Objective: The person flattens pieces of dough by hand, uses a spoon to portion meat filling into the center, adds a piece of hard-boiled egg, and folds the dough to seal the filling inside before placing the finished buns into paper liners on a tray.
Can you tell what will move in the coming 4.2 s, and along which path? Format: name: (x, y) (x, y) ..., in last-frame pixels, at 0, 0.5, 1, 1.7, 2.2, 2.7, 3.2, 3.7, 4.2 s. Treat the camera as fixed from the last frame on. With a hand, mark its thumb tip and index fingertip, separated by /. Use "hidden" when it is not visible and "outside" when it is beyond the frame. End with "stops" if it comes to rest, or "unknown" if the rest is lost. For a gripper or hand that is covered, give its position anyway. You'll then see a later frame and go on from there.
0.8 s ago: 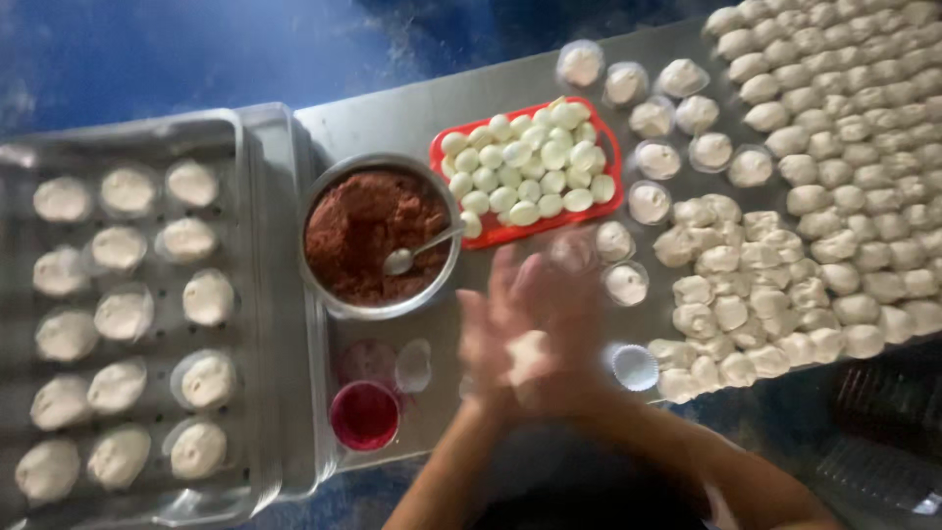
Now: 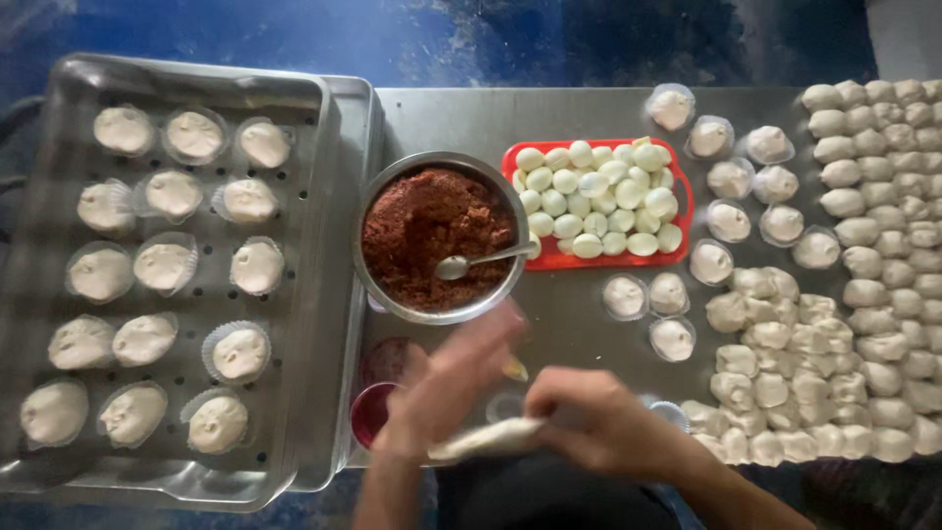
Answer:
piece of white dough: (489, 437) (444, 355) (402, 342) (426, 297) (411, 285) (400, 341) (401, 320) (418, 300) (407, 323)
metal spoon: (480, 261) (467, 251) (443, 254) (455, 281) (469, 260) (457, 288) (430, 315) (457, 281) (460, 245)
scoop of meat filling: hidden hidden hidden (422, 284) (411, 285) (401, 339) (400, 320) (419, 299) (409, 325)
left hand: (481, 371)/(511, 332) (455, 359)/(460, 347) (392, 336)/(400, 329) (400, 292)/(418, 279) (392, 284)/(403, 265) (388, 331)/(395, 322) (379, 318)/(391, 303) (415, 291)/(414, 277) (383, 311)/(396, 301)
right hand: (529, 429)/(524, 406) (484, 251)/(500, 232) (465, 271)/(460, 260) (486, 300)/(467, 281) (504, 304)/(494, 276) (476, 304)/(468, 294) (463, 340)/(442, 315) (487, 315)/(472, 286) (524, 265)/(525, 240)

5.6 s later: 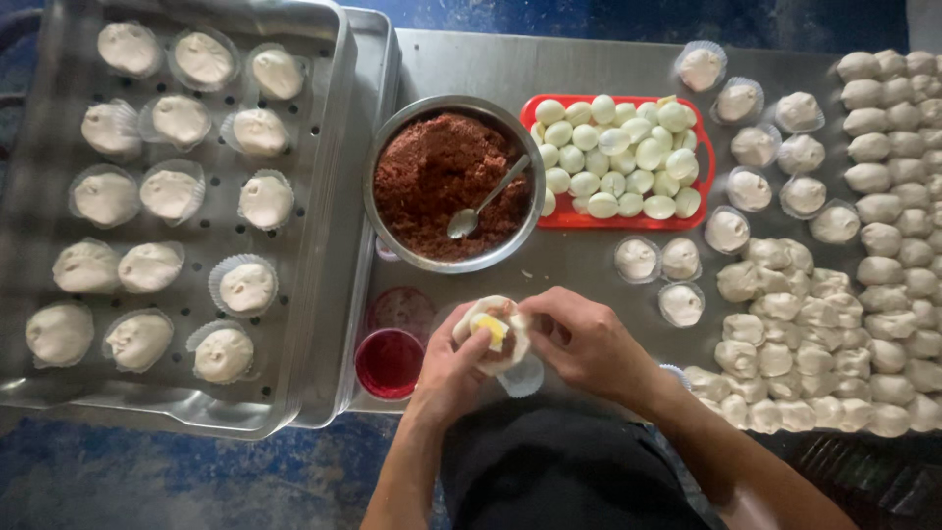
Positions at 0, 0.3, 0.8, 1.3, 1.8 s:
piece of white dough: (492, 334) (484, 323) (512, 328) (519, 335) (522, 342)
hard-boiled egg wedge: (490, 330) (473, 322) (503, 332) hidden hidden
scoop of meat filling: (499, 343) (495, 332) (523, 350) hidden hidden
left hand: (489, 330)/(496, 302) (475, 327)/(484, 291) (507, 338)/(511, 299) (523, 336)/(532, 302) (501, 305)/(535, 302)
right hand: (529, 333)/(519, 312) (534, 319)/(529, 295) (547, 333)/(544, 305) (549, 340)/(541, 318) (535, 355)/(526, 331)

